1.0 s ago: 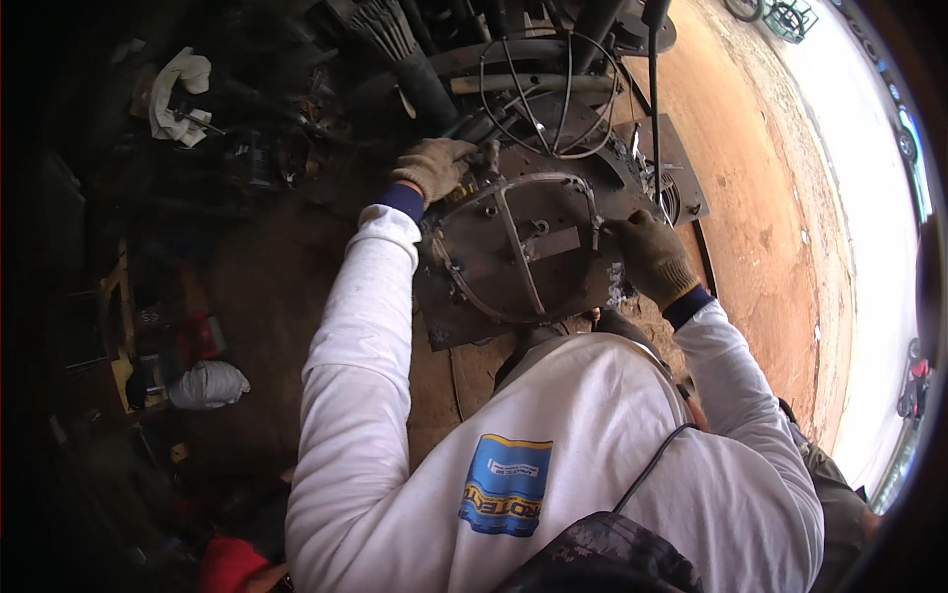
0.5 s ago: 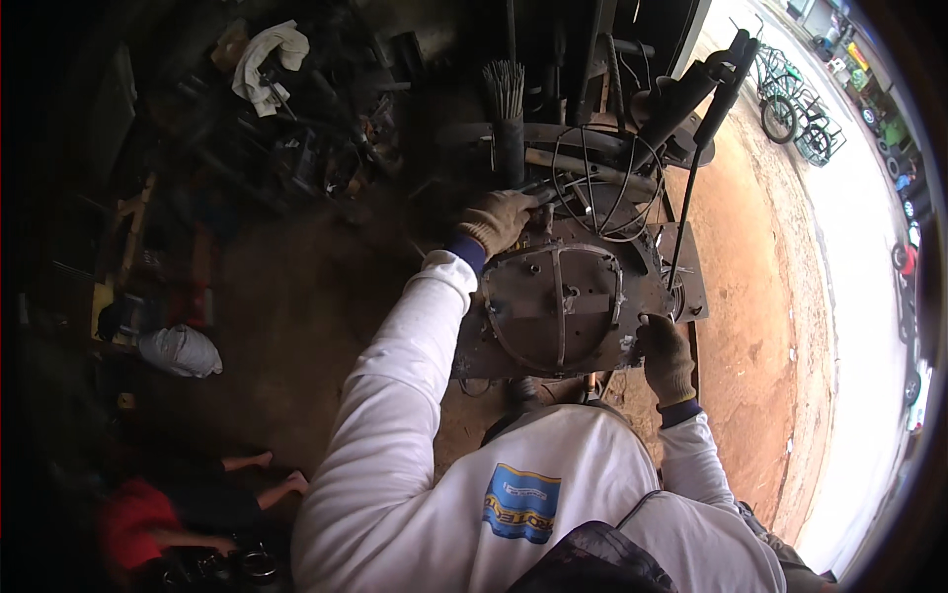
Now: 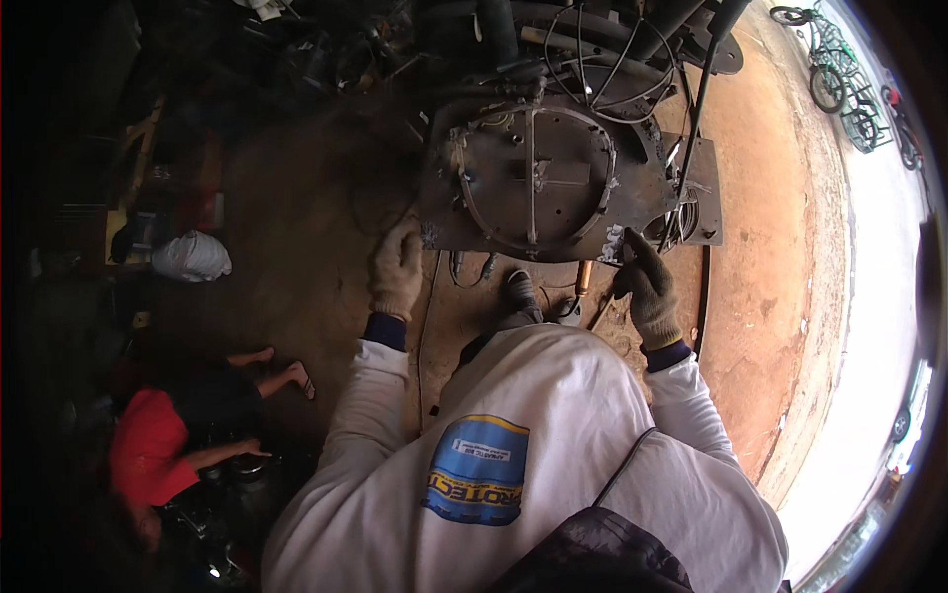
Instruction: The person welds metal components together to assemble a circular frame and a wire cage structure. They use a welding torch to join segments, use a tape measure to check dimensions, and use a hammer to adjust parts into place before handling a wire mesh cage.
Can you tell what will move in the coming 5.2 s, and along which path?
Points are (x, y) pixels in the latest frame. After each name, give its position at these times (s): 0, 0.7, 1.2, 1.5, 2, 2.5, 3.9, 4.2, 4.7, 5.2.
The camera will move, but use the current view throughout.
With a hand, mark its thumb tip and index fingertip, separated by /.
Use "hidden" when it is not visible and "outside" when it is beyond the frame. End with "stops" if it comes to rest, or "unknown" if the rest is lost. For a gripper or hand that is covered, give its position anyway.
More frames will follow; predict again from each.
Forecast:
curved wire mesh cage: hidden hidden hidden hidden hidden hidden hidden outside (708, 344) (696, 249)
left hand: (413, 231)/(408, 218) (467, 299)/(466, 288) (428, 248)/(429, 236) (426, 233)/(431, 224) (422, 226)/(431, 213) (420, 240)/(425, 230) unknown
right hand: (630, 262)/(625, 233) (600, 286)/(584, 263) (532, 270)/(522, 259) (515, 266)/(511, 255) (483, 243)/(478, 220) (482, 226)/(473, 216) (592, 277)/(583, 270) (671, 260)/(642, 229) (735, 349)/(720, 306) (729, 288)/(739, 263)

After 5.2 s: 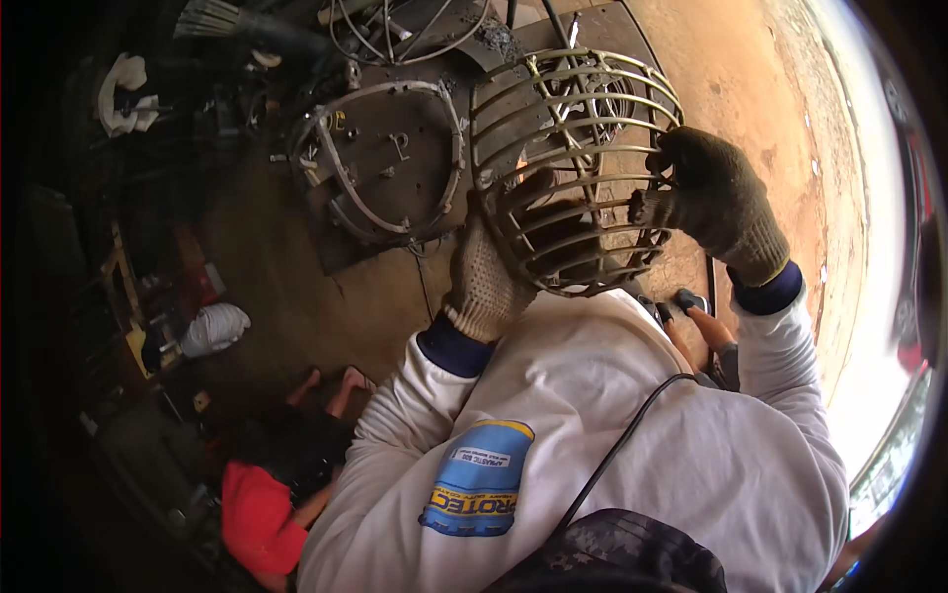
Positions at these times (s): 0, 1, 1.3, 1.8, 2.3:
curved wire mesh cage: (575, 166) (549, 146) (544, 134) stops
left hand: (484, 195)/(549, 176) (500, 200)/(534, 197) (499, 203)/(534, 198) (501, 197)/(538, 189) (503, 201)/(540, 191)
right hand: (633, 207)/(652, 157) (554, 153)/(585, 130) (547, 142)/(585, 128) (547, 136)/(593, 119) (551, 141)/(591, 113)

